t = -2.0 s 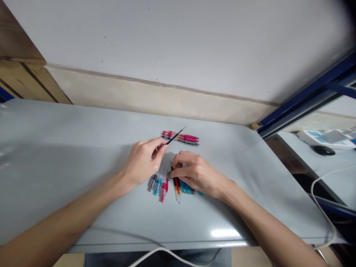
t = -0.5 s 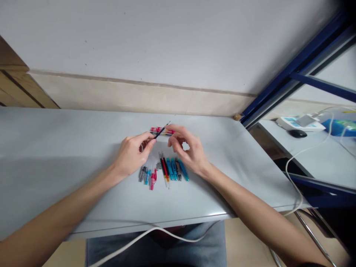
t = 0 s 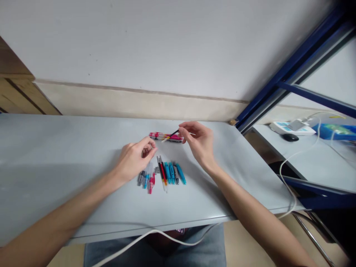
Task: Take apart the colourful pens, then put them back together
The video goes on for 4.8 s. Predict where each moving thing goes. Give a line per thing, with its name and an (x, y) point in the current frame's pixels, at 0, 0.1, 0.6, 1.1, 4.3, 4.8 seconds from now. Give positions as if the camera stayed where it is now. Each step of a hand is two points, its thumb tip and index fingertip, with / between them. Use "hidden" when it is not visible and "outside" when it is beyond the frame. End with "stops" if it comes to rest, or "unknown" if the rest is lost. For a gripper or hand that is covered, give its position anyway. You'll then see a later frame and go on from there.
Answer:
black ink refill: (172, 135) (175, 145) (166, 169) (167, 163) (164, 171) (164, 171)
clear pen barrel with blue clicker: (146, 152) (141, 165) (140, 168) stops
left hand: (155, 149)/(154, 149) (149, 148)/(148, 150) (146, 152)/(144, 152) (147, 152)/(145, 152) unknown
right hand: (180, 128)/(179, 129) (175, 139)/(176, 141) (166, 159)/(166, 166) (172, 150)/(168, 155) (172, 148)/(167, 154) (179, 141)/(177, 142)

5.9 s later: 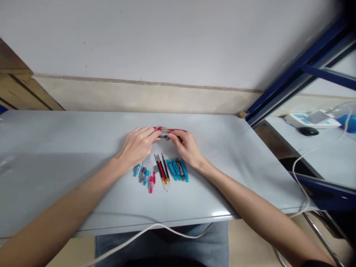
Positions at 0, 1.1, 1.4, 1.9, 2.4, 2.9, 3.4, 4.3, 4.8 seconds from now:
clear pen barrel with grey clicker: (161, 136) (158, 140) (158, 141) (157, 139) (156, 138) (149, 136) (135, 130) (148, 139) (147, 137)
grey pen grip section: (169, 138) (172, 141) (172, 141) (172, 140) (163, 138) (168, 135) (183, 137) (168, 159) (182, 149)
black ink refill: hidden hidden hidden (163, 139) (160, 138) (158, 136) (146, 129) (157, 135) (157, 135)
left hand: (159, 138)/(161, 136) (154, 141)/(159, 142) (155, 141)/(158, 143) (154, 140)/(155, 144) (155, 140)/(158, 142) (150, 135)/(150, 141) (139, 130)/(141, 135) (150, 138)/(149, 145) (148, 138)/(149, 144)
right hand: (168, 133)/(167, 143) (165, 142)/(163, 142) (166, 142)/(163, 141) (174, 139)/(169, 143) (170, 140)/(162, 142) (168, 137)/(167, 142) (177, 134)/(174, 138) (158, 160)/(155, 166) (157, 170)/(155, 177)

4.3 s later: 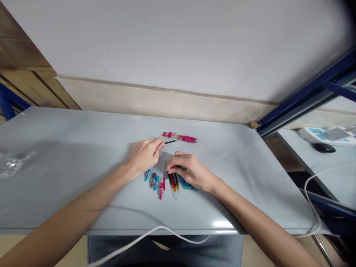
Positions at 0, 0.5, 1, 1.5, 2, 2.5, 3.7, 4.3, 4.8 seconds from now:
clear pen barrel with grey clicker: (160, 145) (160, 144) (160, 145) (164, 147) (171, 151) (155, 143) (146, 171) stops
grey pen grip section: (180, 168) (194, 159) (206, 152) (199, 179) stops
black ink refill: (169, 142) (168, 142) (169, 141) (172, 144) (180, 147) (182, 169) (177, 176) stops
left hand: (162, 145)/(161, 151) (160, 144)/(160, 150) (162, 144)/(162, 150) (165, 147)/(164, 153) (173, 150)/(176, 154) (156, 140)/(157, 136) (153, 156)/(151, 156) (177, 136)/(176, 141) (167, 138)/(172, 136)
right hand: (170, 168)/(166, 174) (168, 177)/(166, 184) (200, 152)/(202, 158) (194, 167)/(194, 169) (187, 145)/(182, 143) (178, 155)/(180, 166) (185, 147)/(187, 155) (187, 142)/(185, 143) (184, 140)/(185, 141)

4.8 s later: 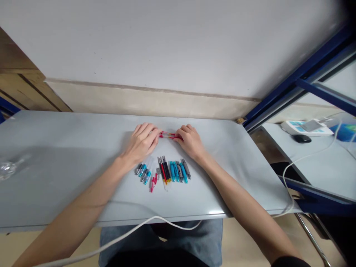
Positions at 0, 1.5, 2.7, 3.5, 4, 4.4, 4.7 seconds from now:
clear pen barrel with pink clicker: (162, 136) (159, 142) (162, 145) (162, 141) (158, 140) (149, 136) (153, 138)
pink pen grip section: (176, 136) (173, 141) (168, 143) (170, 141) (172, 141) (180, 142) (172, 154)
red ink refill: hidden hidden hidden (166, 141) (165, 139) (159, 134) (162, 136)
left hand: (157, 135)/(162, 133) (153, 144)/(158, 146) (155, 147)/(163, 146) (163, 143)/(162, 142) (152, 142)/(160, 143) (143, 141)/(152, 140) (146, 143)/(155, 142)
right hand: (175, 137)/(176, 138) (167, 142)/(165, 141) (172, 141)/(166, 146) (174, 141)/(167, 143) (173, 139)/(169, 144) (175, 140)/(177, 146) (168, 154)/(161, 158)

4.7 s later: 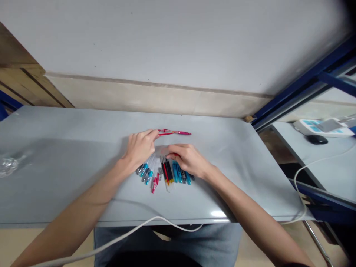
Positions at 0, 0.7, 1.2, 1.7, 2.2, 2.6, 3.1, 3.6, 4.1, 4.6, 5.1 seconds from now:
clear pen barrel with pink clicker: (155, 136) (158, 137) (157, 137) (158, 137) (164, 142) (160, 139) (156, 139) (136, 155) (138, 166) stops
pink pen grip section: (175, 155) (165, 162) (200, 146) (193, 167) (198, 173) stops
red ink refill: (165, 134) (168, 135) (167, 135) (168, 134) (174, 138) (188, 142) (175, 159) (172, 170) stops
pink pen with clear barrel: (167, 131) (167, 131) (167, 131) (167, 131) (167, 131) (167, 131) (167, 131) (167, 131) (168, 131) (162, 136) (161, 136)
pink pen grip section: (184, 133) (184, 133) (184, 133) (184, 133) (184, 133) (184, 133) (184, 133) (184, 133) (185, 137) (175, 135) (178, 136)
left hand: (148, 141)/(157, 140) (151, 141)/(160, 141) (151, 140)/(159, 141) (151, 141)/(158, 142) (165, 141)/(167, 147) (164, 138)/(163, 137) (161, 136)/(158, 136) (143, 141)/(140, 145) (151, 143)/(143, 152) (161, 132)/(161, 133) (156, 135)/(156, 142)
right hand: (171, 154)/(164, 158) (161, 175)/(161, 182) (199, 150)/(201, 154) (189, 154)/(190, 161) (181, 139)/(175, 135) (197, 125)/(190, 135) (173, 145)/(179, 155) (170, 153)/(176, 159) (186, 138)/(181, 135) (178, 131)/(177, 139) (177, 136)/(175, 136)

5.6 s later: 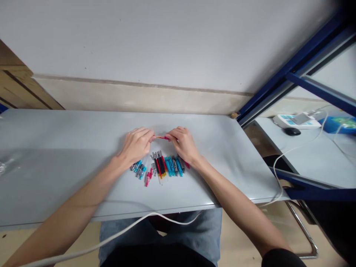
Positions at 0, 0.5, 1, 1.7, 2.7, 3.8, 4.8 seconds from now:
pink pen with clear barrel: (157, 136) (160, 138) (155, 140) (155, 141) (158, 138) (151, 132) (151, 132)
left hand: (152, 136)/(152, 142) (155, 139)/(158, 143) (153, 139)/(154, 145) (146, 142)/(156, 144) (158, 139)/(155, 143) (147, 134)/(147, 141) (149, 135)/(148, 141)
right hand: (167, 134)/(164, 138) (165, 139)/(163, 140) (165, 140)/(160, 141) (168, 139)/(165, 145) (166, 139)/(164, 143) (160, 153)/(154, 158) (172, 139)/(167, 141)

